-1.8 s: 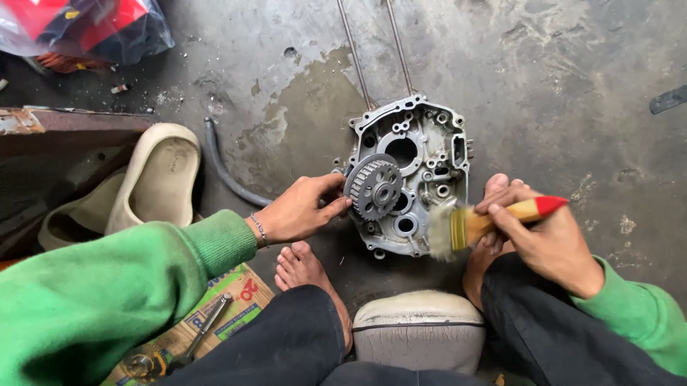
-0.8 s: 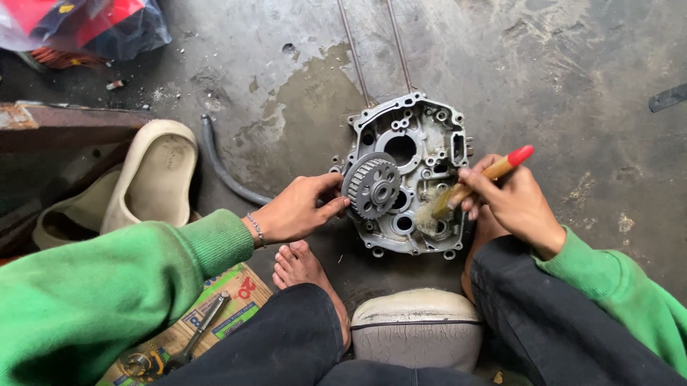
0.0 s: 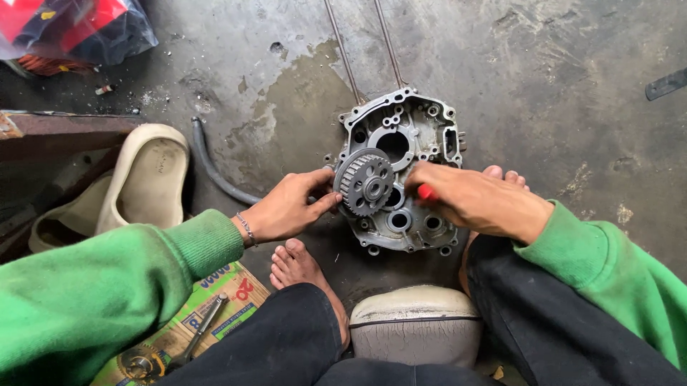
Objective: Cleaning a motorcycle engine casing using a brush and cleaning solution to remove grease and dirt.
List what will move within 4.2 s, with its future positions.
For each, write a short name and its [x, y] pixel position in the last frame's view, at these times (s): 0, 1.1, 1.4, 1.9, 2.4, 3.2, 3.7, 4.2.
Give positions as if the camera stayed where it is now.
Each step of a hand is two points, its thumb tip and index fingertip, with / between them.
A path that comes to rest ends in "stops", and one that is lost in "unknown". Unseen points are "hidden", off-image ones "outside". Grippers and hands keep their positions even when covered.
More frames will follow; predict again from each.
paintbrush with red-tipped wooden handle: [424, 192] [451, 200] [465, 198] [458, 208] [437, 169] [437, 161] [479, 167] [484, 173]
right hand: [427, 207]/[412, 190] [468, 216]/[435, 202] [473, 213]/[457, 201] [463, 223]/[450, 210] [424, 181]/[442, 187] [424, 157]/[450, 173] [469, 166]/[465, 157] [477, 185]/[467, 163]

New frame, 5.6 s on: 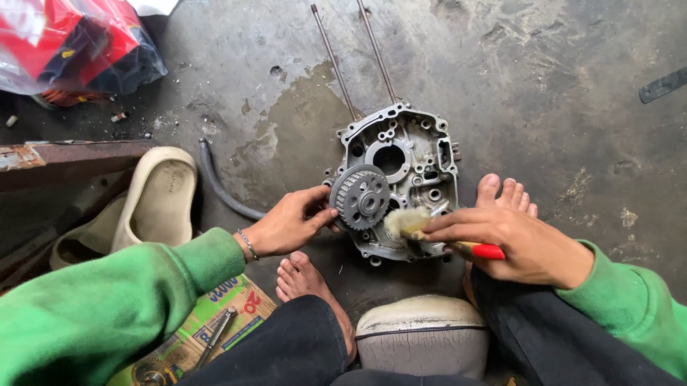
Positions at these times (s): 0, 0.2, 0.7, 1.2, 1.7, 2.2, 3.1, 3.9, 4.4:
paintbrush with red-tipped wooden handle: [445, 236] [479, 201] [460, 192] [458, 191] [472, 186] [464, 192] [461, 196] [438, 152] [446, 207]
round metal gear with holes: [362, 197] [363, 188] [352, 164] [352, 159] [350, 159] [328, 135] [351, 155] [365, 201] [356, 154]
left hand: [337, 211]/[338, 213] [337, 197]/[344, 190] [329, 179]/[335, 182] [327, 175]/[335, 177] [318, 173]/[324, 173] [300, 154]/[305, 156] [322, 171]/[327, 173] [341, 204]/[339, 211] [324, 165]/[335, 166]
right hand: [460, 253]/[427, 240] [470, 217]/[461, 194] [448, 196]/[442, 190] [449, 183]/[451, 188] [464, 186]/[460, 176] [469, 208]/[452, 195] [462, 214]/[448, 196] [432, 161]/[438, 155] [436, 208]/[437, 202]

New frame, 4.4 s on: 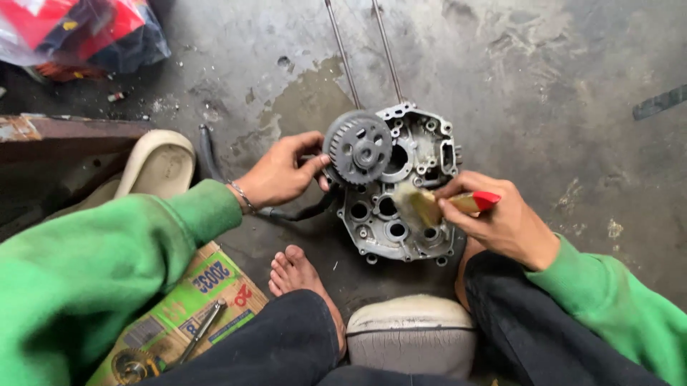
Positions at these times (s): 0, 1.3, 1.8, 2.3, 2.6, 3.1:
paintbrush with red-tipped wooden handle: [447, 204] [448, 192] [400, 237] [417, 246] [411, 239] [379, 238]
round metal gear with holes: [359, 148] [377, 149] stops
left hand: [327, 157]/[337, 158] [320, 176]/[309, 170] [308, 219]/[297, 210] [313, 215]/[303, 207] [314, 215]/[305, 206] [379, 265]/[380, 234]
right hand: [437, 204]/[437, 198] [436, 192]/[447, 191] [401, 254]/[384, 242] [430, 263]/[399, 243] [416, 256]/[400, 233] [444, 312]/[401, 241]

